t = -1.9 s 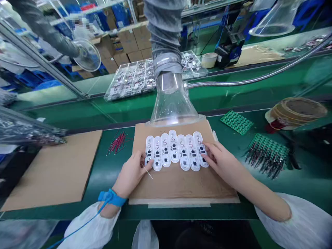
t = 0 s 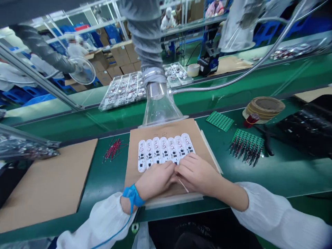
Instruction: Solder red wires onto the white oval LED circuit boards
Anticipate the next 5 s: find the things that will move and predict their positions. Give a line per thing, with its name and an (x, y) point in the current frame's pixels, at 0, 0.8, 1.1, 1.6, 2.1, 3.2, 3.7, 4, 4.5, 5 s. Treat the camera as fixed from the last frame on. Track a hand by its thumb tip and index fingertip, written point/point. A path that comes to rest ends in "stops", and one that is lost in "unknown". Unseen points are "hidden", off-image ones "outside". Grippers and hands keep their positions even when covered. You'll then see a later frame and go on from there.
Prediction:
black soldering iron: hidden hidden hidden (236, 144) (227, 148) (223, 149) (219, 151) stops
thin silver solder wire: (179, 180) (153, 150) (154, 150) (158, 151) (157, 154) (158, 154) (158, 153) (161, 153) (158, 150) (155, 148)
left hand: (176, 173)/(172, 176) (153, 150)/(152, 153) (153, 151)/(151, 153) (155, 150)/(152, 156) (156, 152)/(153, 159) (157, 152)/(155, 156) (157, 152)/(154, 157) (159, 152)/(156, 158) (155, 150)/(155, 152) (154, 148)/(153, 150)

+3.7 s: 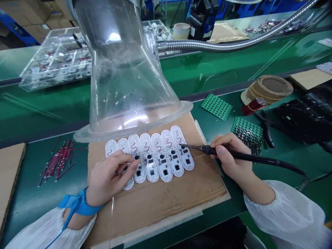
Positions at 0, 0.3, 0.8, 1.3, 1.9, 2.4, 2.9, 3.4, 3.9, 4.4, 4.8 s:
black soldering iron: (228, 154) (228, 155) (229, 155) (228, 156) (218, 162) (218, 163) (213, 164) (216, 164) (208, 167) (204, 165) (206, 166)
thin silver solder wire: (138, 159) (141, 160) (136, 156) (132, 155) (135, 154) (132, 154) (134, 154) (129, 155) (126, 154) (128, 153) (124, 153)
left hand: (135, 160)/(132, 167) (139, 160)/(135, 167) (132, 157)/(131, 160) (129, 155)/(128, 159) (133, 155)/(132, 160) (130, 155)/(128, 160) (132, 155)/(130, 160) (128, 154)/(124, 159) (124, 154)/(120, 158) (126, 154)/(123, 158) (123, 153)/(120, 157)
right hand: (216, 146)/(214, 149) (215, 146)/(213, 150) (216, 146)/(215, 150) (220, 145)/(219, 153) (206, 152)/(207, 157) (209, 154)/(208, 159) (201, 155)/(201, 158) (208, 155)/(206, 157) (198, 158)/(196, 160) (192, 157)/(191, 158) (198, 157)/(195, 158)

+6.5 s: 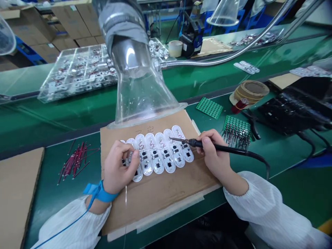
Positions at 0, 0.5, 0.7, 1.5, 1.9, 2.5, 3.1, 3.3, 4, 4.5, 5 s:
black soldering iron: (209, 145) (311, 117) (304, 121) (196, 140) (190, 147) (186, 149) (188, 148) (185, 151) (183, 151) (190, 152) (175, 157)
thin silver solder wire: (137, 149) (137, 154) (139, 153) (127, 155) (124, 156) (129, 156) (124, 155) (125, 156) (129, 155) (121, 152) (121, 153)
left hand: (135, 151)/(134, 154) (137, 153)/(135, 157) (139, 153)/(137, 157) (124, 155)/(122, 161) (121, 155)/(120, 160) (126, 155)/(125, 161) (122, 155)/(121, 157) (123, 155)/(122, 158) (126, 155)/(125, 159) (120, 153)/(118, 154) (121, 152)/(118, 155)
right hand: (203, 137)/(199, 143) (302, 103)/(294, 99) (303, 100)/(285, 102) (187, 135)/(186, 139) (182, 143)/(182, 145) (176, 148)/(177, 149) (181, 145)/(180, 146) (176, 147)/(175, 148) (174, 150)/(173, 150) (182, 146)/(179, 147) (167, 151)/(165, 153)

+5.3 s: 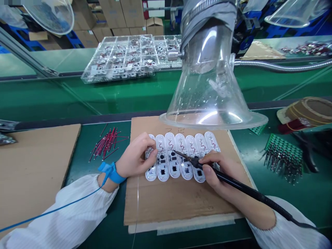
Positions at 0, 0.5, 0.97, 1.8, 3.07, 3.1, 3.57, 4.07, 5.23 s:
black soldering iron: (214, 172) (215, 172) (210, 172) (209, 175) (198, 176) (198, 176) (194, 174) (195, 177) (276, 163)
thin silver solder wire: (156, 149) (154, 149) (155, 150) (142, 151) (143, 151) (143, 151) (144, 151) (136, 146) hidden
white oval LED board: (289, 82) (289, 82) (289, 82) (289, 82) (289, 82) (289, 82) (289, 82) (289, 82) (140, 94)
left hand: (155, 149)/(155, 152) (153, 149)/(152, 152) (155, 149)/(155, 152) (139, 149)/(140, 150) (143, 152)/(143, 154) (143, 152)/(143, 154) (144, 153)/(146, 154) (136, 147)/(135, 149) (144, 92)/(138, 90)
right hand: (203, 162)/(201, 163) (203, 163)/(202, 164) (198, 163)/(196, 163) (199, 167)/(197, 167) (188, 168)/(187, 167) (187, 167)/(187, 166) (184, 166)/(184, 167) (186, 167)/(184, 171) (275, 148)/(258, 151)

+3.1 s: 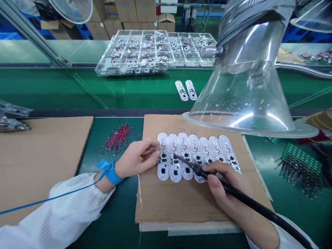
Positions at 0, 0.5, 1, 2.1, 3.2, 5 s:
black soldering iron: (218, 181) (214, 179) (213, 182) (306, 176) (306, 179) (279, 162)
thin silver solder wire: (157, 150) (159, 150) (151, 144) hidden hidden hidden
white oval LED board: (182, 91) (182, 91) (182, 91) (154, 90) (144, 91) (39, 155)
white oval LED board: (191, 90) (191, 90) (191, 90) (191, 90) (162, 96) (61, 156)
left hand: (157, 151)/(158, 153) (158, 152)/(160, 153) (151, 145)/(151, 147) (157, 89)/(151, 86) (146, 101)/(142, 97) (43, 160)/(36, 156)
right hand: (206, 172)/(204, 170) (203, 170)/(201, 171) (203, 171)/(201, 175) (309, 161)/(284, 162) (307, 164)/(278, 161) (276, 155)/(268, 151)

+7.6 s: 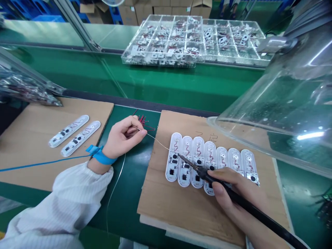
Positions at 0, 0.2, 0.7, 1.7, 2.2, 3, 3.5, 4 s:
black soldering iron: (223, 187) (222, 187) (224, 187) (216, 187) (257, 196) (285, 219) (279, 214) (273, 206)
thin silver solder wire: (146, 133) (147, 133) (146, 132) (146, 134) (146, 137) (168, 147) (161, 163) (179, 178)
white oval LED board: (174, 157) (174, 157) (174, 157) (174, 157) (174, 157) (181, 150) (177, 155) (176, 157)
white oval LED board: (186, 161) (186, 161) (186, 161) (186, 161) (186, 161) (186, 161) (186, 161) (187, 153)
white oval LED board: (251, 172) (251, 172) (251, 172) (251, 172) (251, 172) (253, 168) (249, 168) (246, 166)
left hand: (145, 131)/(141, 133) (145, 131)/(142, 133) (144, 131)/(141, 133) (146, 131)/(141, 134) (146, 135)/(143, 138) (171, 150)/(164, 149) (162, 164)/(155, 163) (178, 178)/(172, 182)
right hand: (212, 182)/(208, 177) (210, 179)/(206, 175) (213, 180)/(209, 176) (202, 180)/(198, 175) (241, 188)/(230, 174) (254, 204)/(262, 188) (249, 205)/(260, 189) (245, 195)/(257, 181)

